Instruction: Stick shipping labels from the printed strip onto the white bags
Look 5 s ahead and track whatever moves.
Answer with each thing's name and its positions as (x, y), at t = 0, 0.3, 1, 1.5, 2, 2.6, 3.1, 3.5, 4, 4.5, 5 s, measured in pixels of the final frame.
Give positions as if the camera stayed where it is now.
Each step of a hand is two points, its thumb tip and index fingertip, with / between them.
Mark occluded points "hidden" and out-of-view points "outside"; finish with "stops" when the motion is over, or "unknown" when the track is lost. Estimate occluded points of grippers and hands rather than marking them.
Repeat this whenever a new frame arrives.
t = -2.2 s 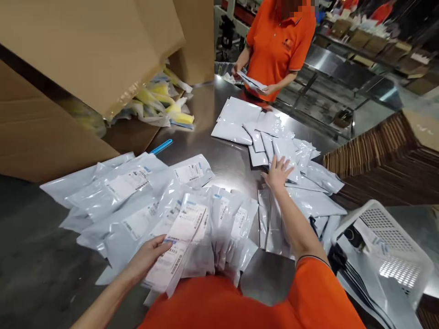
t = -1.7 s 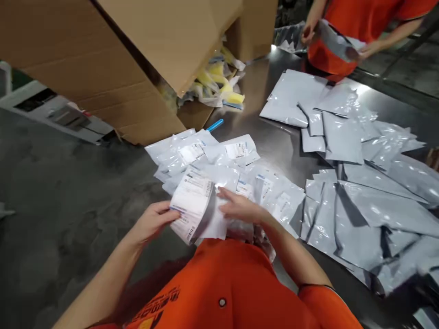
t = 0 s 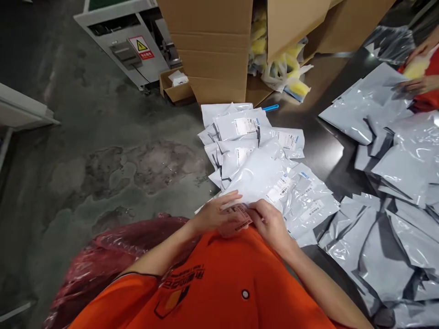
printed shipping label strip: (235, 218) (232, 222) (211, 202) (220, 182) (267, 193) (273, 202) (271, 207) (281, 197) (266, 181) (276, 181) (273, 179)
white mailer bag 1: (257, 175) (257, 175) (251, 186) (264, 171) (272, 163) (272, 163) hidden hidden hidden hidden hidden
white mailer bag 2: hidden hidden hidden hidden outside outside (354, 214) (285, 184) stops
white mailer bag 3: hidden hidden hidden hidden hidden (367, 236) (367, 236) (367, 236) (367, 236) (373, 235) (350, 220)
left hand: (240, 216)/(241, 202) (236, 229)/(239, 217) (210, 208)/(212, 211) (214, 192)/(217, 194) (255, 205)/(262, 196) (285, 195)/(273, 193) (277, 199)/(269, 200) (254, 211)/(248, 209) (265, 193)/(261, 196) (289, 179)/(281, 178) (272, 190)/(264, 190)
right hand: (250, 209)/(247, 213) (248, 214)/(244, 216) (252, 183)/(266, 166) (252, 192)/(255, 176) (289, 183)/(283, 179) (413, 245)/(425, 234) unknown

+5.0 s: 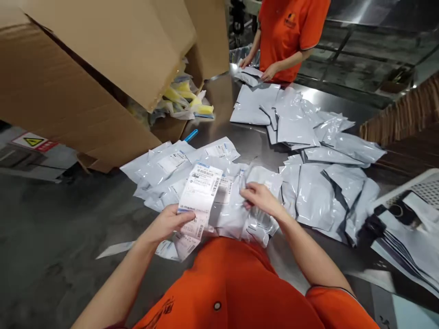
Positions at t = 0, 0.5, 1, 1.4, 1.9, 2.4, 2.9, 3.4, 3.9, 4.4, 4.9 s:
printed shipping label strip: (198, 201) (190, 236) (204, 243) (199, 255) (203, 232) (204, 226) (213, 227) (212, 231) (214, 230) (212, 223) (195, 242)
white mailer bag 3: (259, 196) (211, 199) (211, 199) (216, 208) (226, 224) (226, 224) (222, 225) (223, 226) (224, 219) (214, 211) (206, 210)
left hand: (197, 212)/(199, 213) (191, 235)/(193, 214) (206, 234)/(205, 237) (203, 246)/(199, 246) unknown
right hand: (250, 188)/(248, 191) (201, 221)/(206, 227) (210, 229)/(210, 229) (233, 194)/(235, 194) (235, 184)/(240, 183) (229, 194)/(233, 185) (223, 200)/(220, 194) (220, 202)/(219, 199) (222, 213)/(218, 207) (205, 201)/(208, 205) (209, 191)/(202, 184)

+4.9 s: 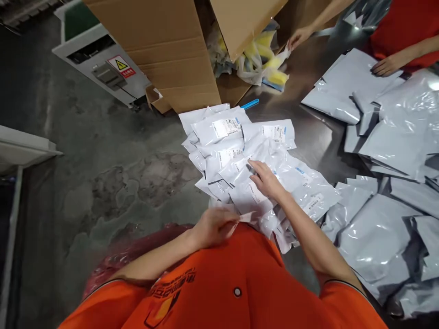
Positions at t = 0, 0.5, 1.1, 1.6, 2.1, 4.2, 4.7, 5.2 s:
printed shipping label strip: (230, 218) (247, 200) (239, 195) (238, 203) (284, 199) hidden hidden (145, 225)
white mailer bag 3: (251, 194) (271, 212) (271, 212) hidden hidden hidden hidden hidden
white mailer bag 4: (346, 207) (346, 207) (378, 229) (268, 167) (256, 177) stops
piece of white backing paper: hidden hidden hidden hidden (216, 213) outside outside outside
left hand: (234, 221)/(237, 223) (244, 201)/(240, 174) (237, 201)/(236, 194) (231, 204)/(229, 205) (203, 214)/(204, 220) outside (96, 302)/(104, 302) (139, 232)/(136, 215)
right hand: (255, 174)/(250, 163) (276, 180)/(262, 172) (361, 246)/(370, 240) (259, 193)/(255, 179) (339, 165)/(344, 164) unknown

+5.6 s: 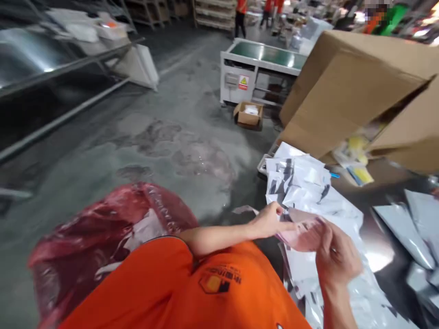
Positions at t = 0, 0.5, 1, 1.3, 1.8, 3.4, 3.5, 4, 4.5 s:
printed shipping label strip: (299, 231) (306, 262) (324, 250) (302, 235) (308, 228) (329, 233) (332, 236) (318, 249) (285, 220)
white mailer bag 5: hidden hidden hidden hidden hidden hidden (390, 236) (390, 236) (327, 218)
left hand: (292, 227)/(280, 213) (320, 255)/(318, 258) (319, 231)/(329, 238) (305, 235)/(314, 240) (315, 228)/(316, 225) (337, 230)/(332, 204) (335, 230)/(333, 200) (329, 243)/(322, 241) (296, 217)/(289, 215)
right hand: (322, 226)/(318, 219) (325, 249)/(314, 243) (347, 245)/(340, 234) (336, 246)/(321, 233) (351, 234)/(347, 236) unknown

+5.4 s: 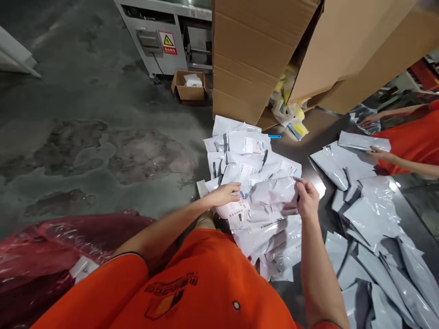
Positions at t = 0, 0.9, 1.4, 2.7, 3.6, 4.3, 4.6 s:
printed shipping label strip: (233, 207) (227, 209) (221, 197) (264, 230) (240, 218) (232, 204) hidden
white mailer bag 6: hidden hidden hidden (346, 312) (256, 193) stops
white mailer bag 7: hidden hidden hidden hidden (356, 317) (356, 317) (364, 325)
left hand: (240, 199)/(239, 199) (232, 205)/(226, 210) (216, 198)/(214, 199) (278, 221)/(263, 218) (230, 220)/(223, 215) (227, 210)/(219, 211) unknown
right hand: (297, 183)/(295, 184) (244, 203)/(242, 201) (280, 186)/(290, 184) (391, 301)/(383, 297) (273, 207)/(272, 205) (275, 202)/(279, 190) (365, 300)/(360, 301)

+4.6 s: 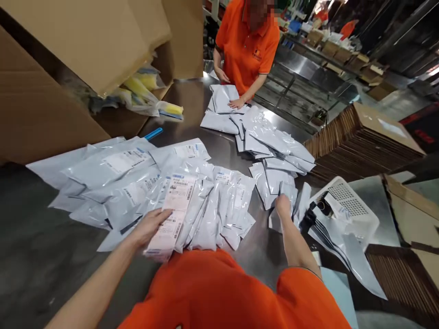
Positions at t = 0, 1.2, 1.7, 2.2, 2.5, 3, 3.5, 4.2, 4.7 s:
printed shipping label strip: hidden (108, 276) (146, 235) (117, 260) (134, 251) (125, 257) (103, 282) (108, 293) (125, 262)
white mailer bag 7: (283, 205) (167, 200) (167, 200) (167, 200) (167, 200) (167, 200) hidden hidden hidden
white mailer bag 8: hidden (263, 187) (263, 187) (263, 187) (265, 186) (248, 193) (145, 233) (165, 226) (145, 205)
right hand: (279, 191)/(279, 193) (125, 248)/(140, 247) (180, 188)/(185, 182) (195, 186)/(195, 174) (268, 184)/(268, 182) (248, 175)/(246, 172) (127, 222)/(120, 222) (191, 204)/(199, 204) (129, 238)/(135, 232)

